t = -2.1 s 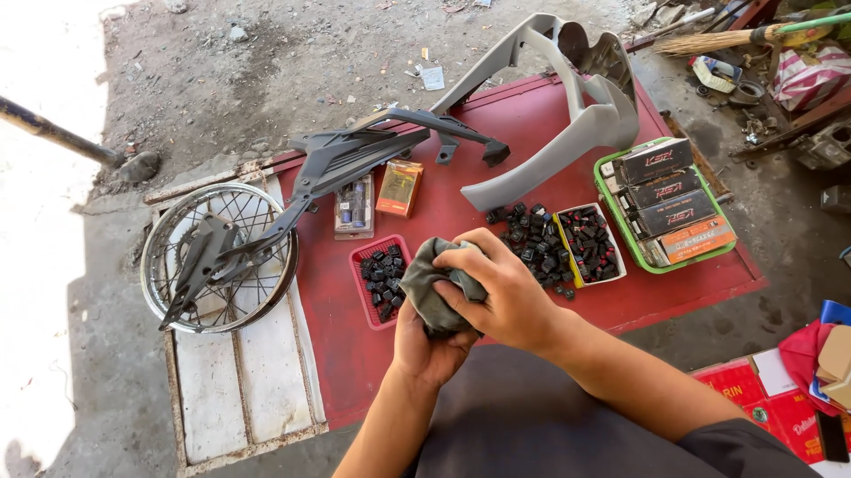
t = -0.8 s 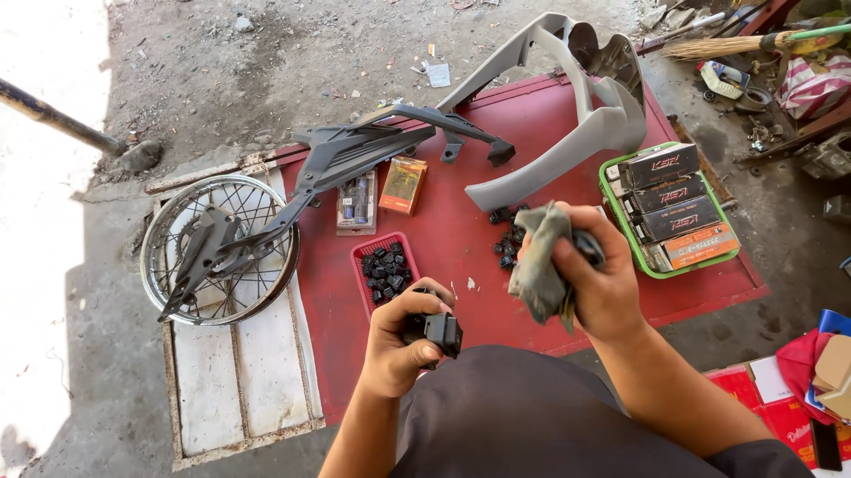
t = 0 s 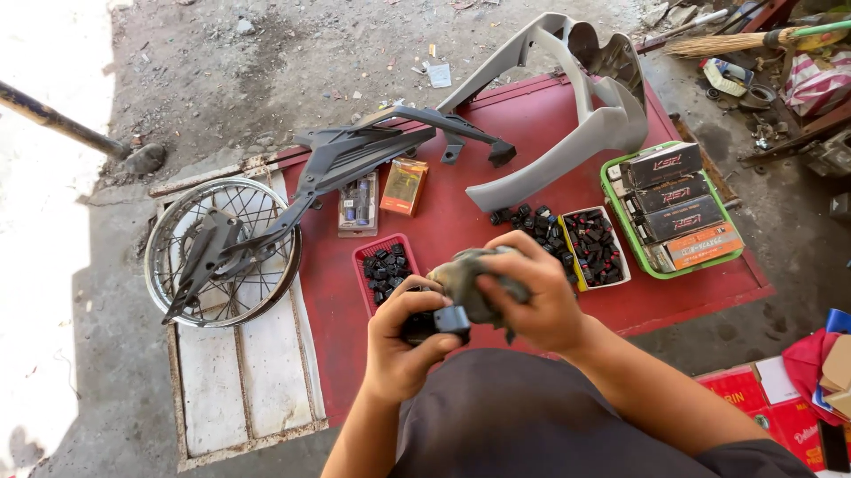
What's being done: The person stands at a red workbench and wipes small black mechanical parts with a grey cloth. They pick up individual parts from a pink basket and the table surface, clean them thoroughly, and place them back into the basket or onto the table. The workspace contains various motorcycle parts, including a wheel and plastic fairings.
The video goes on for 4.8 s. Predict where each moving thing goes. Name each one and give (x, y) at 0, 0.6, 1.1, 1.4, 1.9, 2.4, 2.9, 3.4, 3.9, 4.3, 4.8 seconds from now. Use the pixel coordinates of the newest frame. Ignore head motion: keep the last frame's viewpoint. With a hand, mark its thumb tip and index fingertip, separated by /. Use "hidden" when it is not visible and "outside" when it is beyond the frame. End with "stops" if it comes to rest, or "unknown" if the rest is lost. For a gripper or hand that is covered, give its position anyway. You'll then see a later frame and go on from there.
grey cloth: (472, 281) (490, 273) (451, 275) (433, 340) (444, 322) (445, 289) (447, 303) (461, 256) (479, 251) (460, 279) (459, 284)
small black switch part: (449, 323) (459, 280) (416, 294) (401, 319) (391, 336) (411, 282) (431, 288) (458, 296) (439, 278) (445, 301) (427, 292)
small black switch part: (418, 325) (434, 312) (394, 312) (399, 343) (396, 347) (420, 307) (432, 314) (448, 323) (420, 313) (442, 322) (420, 316)
left hand: (462, 342)/(450, 307) (470, 299)/(448, 265) (425, 305)/(412, 291) (386, 315)/(398, 324) (380, 322)/(389, 322) (419, 273)/(417, 269) (457, 292)/(444, 286) (484, 301)/(465, 286) (447, 291)/(430, 274) (469, 295)/(442, 275) (451, 309)/(445, 291)
right hand: (479, 283)/(472, 266) (486, 271)/(483, 250) (448, 265)/(429, 245) (413, 332)/(403, 308) (429, 303)/(425, 299) (418, 296)/(416, 265) (452, 302)/(434, 266) (460, 250)/(460, 219) (485, 225)/(485, 199) (450, 257)/(441, 259) (440, 295)/(426, 287)

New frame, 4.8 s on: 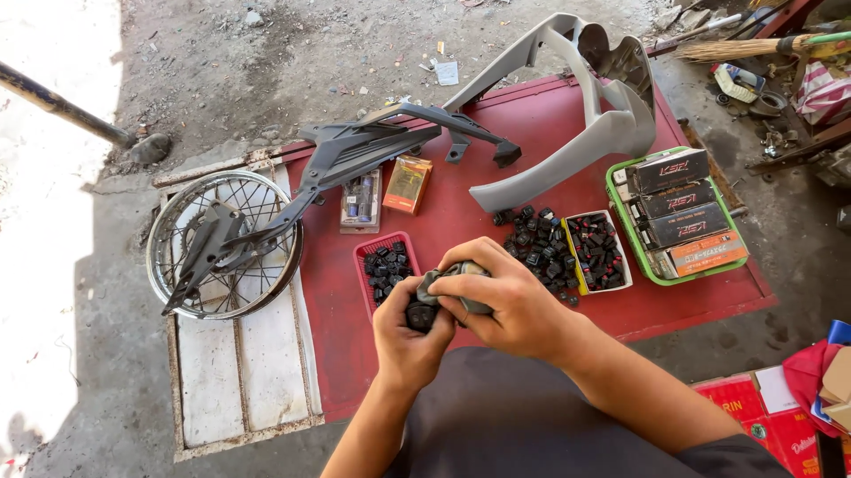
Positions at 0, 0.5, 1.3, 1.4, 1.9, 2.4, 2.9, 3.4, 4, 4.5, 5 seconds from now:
grey cloth: (459, 285) (504, 297) (495, 295) (492, 301) (493, 300) (485, 312) (490, 294) (497, 299) (479, 289) (479, 313) (510, 284)
small black switch part: (428, 292) (447, 308) (441, 294) (442, 293) (444, 298) (440, 297) (440, 296) (454, 295) (449, 299) (436, 287) (447, 291)
small black switch part: (420, 316) (408, 320) (407, 304) (408, 304) (405, 310) (405, 313) (398, 310) (416, 308) (412, 307) (403, 298) (414, 301)
left hand: (452, 309)/(445, 292) (437, 320)/(432, 307) (426, 287)/(423, 281) (426, 287)/(424, 282) (430, 292)/(424, 287) (435, 291)/(422, 287) (427, 287)/(416, 284) (448, 286)/(434, 284) (443, 285)/(431, 286) (429, 281)/(421, 273) (455, 295)/(433, 277)
right hand: (440, 296)/(426, 287) (477, 281)/(468, 289) (481, 277)/(485, 264) (466, 291)/(473, 270) (469, 276)/(471, 288) (457, 290)/(456, 295) (473, 264)/(469, 268) (463, 278)/(468, 279) (450, 266)/(455, 270) (453, 296)/(446, 271) (498, 247)/(496, 246)

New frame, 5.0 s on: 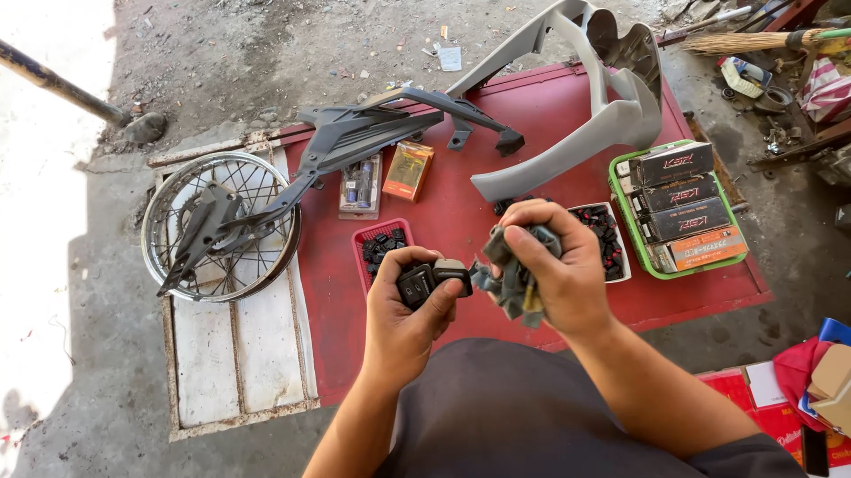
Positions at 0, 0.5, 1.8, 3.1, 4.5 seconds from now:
grey cloth: (516, 270) (492, 296) (481, 299) (485, 289) (491, 284)
small black switch part: (416, 285) (431, 306) (402, 280) (418, 294) (421, 292)
left hand: (458, 281)/(437, 262) (472, 315)/(454, 285) (438, 271)/(427, 257) (453, 308)/(453, 280) (473, 302)/(462, 277)
right hand: (506, 232)/(503, 231) (472, 304)/(463, 289) (475, 269)/(463, 250) (465, 283)/(464, 278) (474, 282)/(471, 275)

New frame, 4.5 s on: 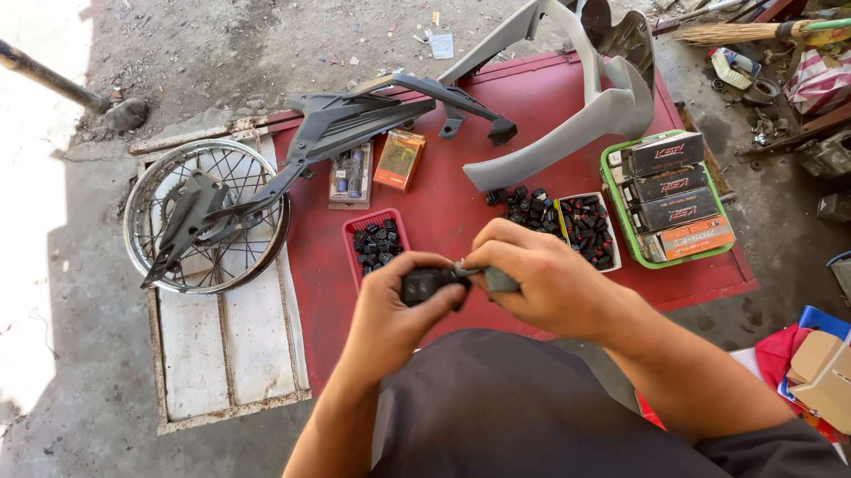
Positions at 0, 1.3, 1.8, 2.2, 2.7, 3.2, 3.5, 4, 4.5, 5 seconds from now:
grey cloth: (492, 279) (485, 270) (456, 284) (441, 253) (457, 246) (454, 247) (426, 295) (440, 303) (480, 246) (450, 291)
small black switch part: (455, 278) (449, 263) (444, 272) (439, 280) (409, 270) (422, 266) (421, 268) (420, 272) stops
small black switch part: (420, 285) (426, 285) (414, 295) (418, 314) (390, 313) (403, 308) (390, 324) (400, 335) (396, 323) (399, 323)
left hand: (472, 297)/(462, 271) (463, 287)/(444, 252) (458, 285)/(447, 267) (458, 292)/(429, 268) (427, 283)/(393, 269) (440, 278)/(408, 268) (423, 282)/(404, 279) (434, 296)/(412, 289) (439, 292)/(402, 285) (433, 285)/(403, 283)
right hand: (474, 276)/(471, 270) (456, 250)/(470, 255) (446, 273)/(450, 250) (443, 219)/(436, 214) (475, 203)/(461, 185) (461, 217)/(447, 211) (420, 292)/(409, 253) (430, 294)/(420, 268) (495, 220)/(477, 214) (426, 286)/(418, 264)

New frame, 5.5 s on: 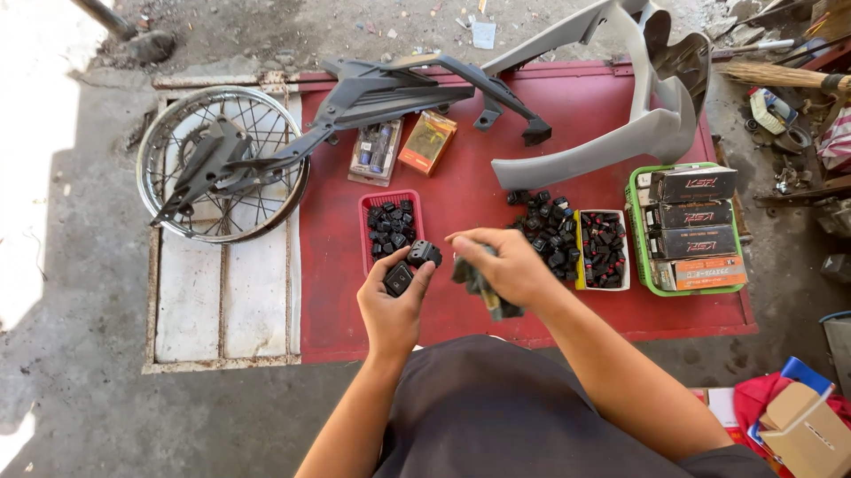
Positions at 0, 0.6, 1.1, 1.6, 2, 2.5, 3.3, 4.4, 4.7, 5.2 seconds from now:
grey cloth: (484, 281) (444, 295) (508, 252) (511, 252) (495, 277) (492, 277) (495, 275) (549, 277) (524, 297) (530, 297)
small black switch part: (398, 279) (410, 291) (432, 260) (495, 291) (462, 298) (466, 297) (472, 295) (487, 269) stops
left hand: (430, 265)/(408, 253) (410, 265)/(400, 267) (433, 269)/(432, 243) (503, 309)/(498, 274) (484, 300)/(475, 257) (489, 296)/(489, 245) (491, 285)/(488, 261) (505, 281)/(491, 245) (493, 287)/(494, 248) (501, 294)/(508, 251)
right hand: (459, 247)/(446, 244) (436, 259)/(436, 261) (508, 235)/(510, 208) (516, 236)/(520, 215) (495, 285)/(489, 244) (489, 293)/(490, 247) (489, 256)/(483, 250) (538, 256)/(525, 241) (497, 283)/(496, 271) (500, 280)/(503, 275)

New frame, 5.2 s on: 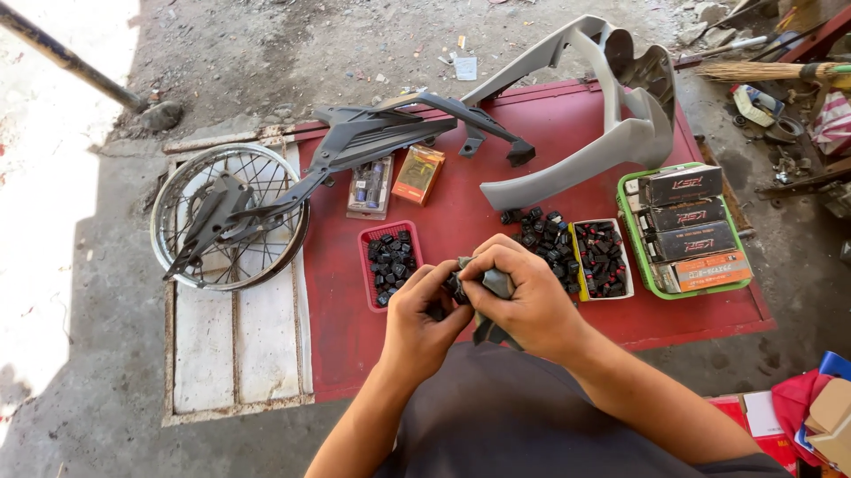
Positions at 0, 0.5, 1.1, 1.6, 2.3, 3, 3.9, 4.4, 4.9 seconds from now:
grey cloth: (491, 300) (505, 284) (481, 296) (475, 263) (492, 295) (489, 287) (470, 295) (468, 330) (443, 275)
small black switch part: (455, 285) (469, 293) (447, 283) (466, 302) (454, 285) (448, 288) (429, 272) (418, 262) (430, 297)
left hand: (469, 302)/(467, 261) (486, 308)/(477, 270) (465, 295)/(457, 264) (483, 308)/(476, 281) (475, 297)/(457, 265) (468, 295)/(446, 271) (451, 312)/(443, 270) (437, 277)/(410, 246) (439, 299)/(422, 277)
right hand: (462, 288)/(464, 283) (482, 275)/(483, 265) (464, 295)/(470, 285) (459, 262)/(462, 259) (465, 303)/(463, 269) (483, 284)/(481, 261) (460, 289)/(456, 268) (441, 314)/(431, 299) (416, 239)/(413, 248)

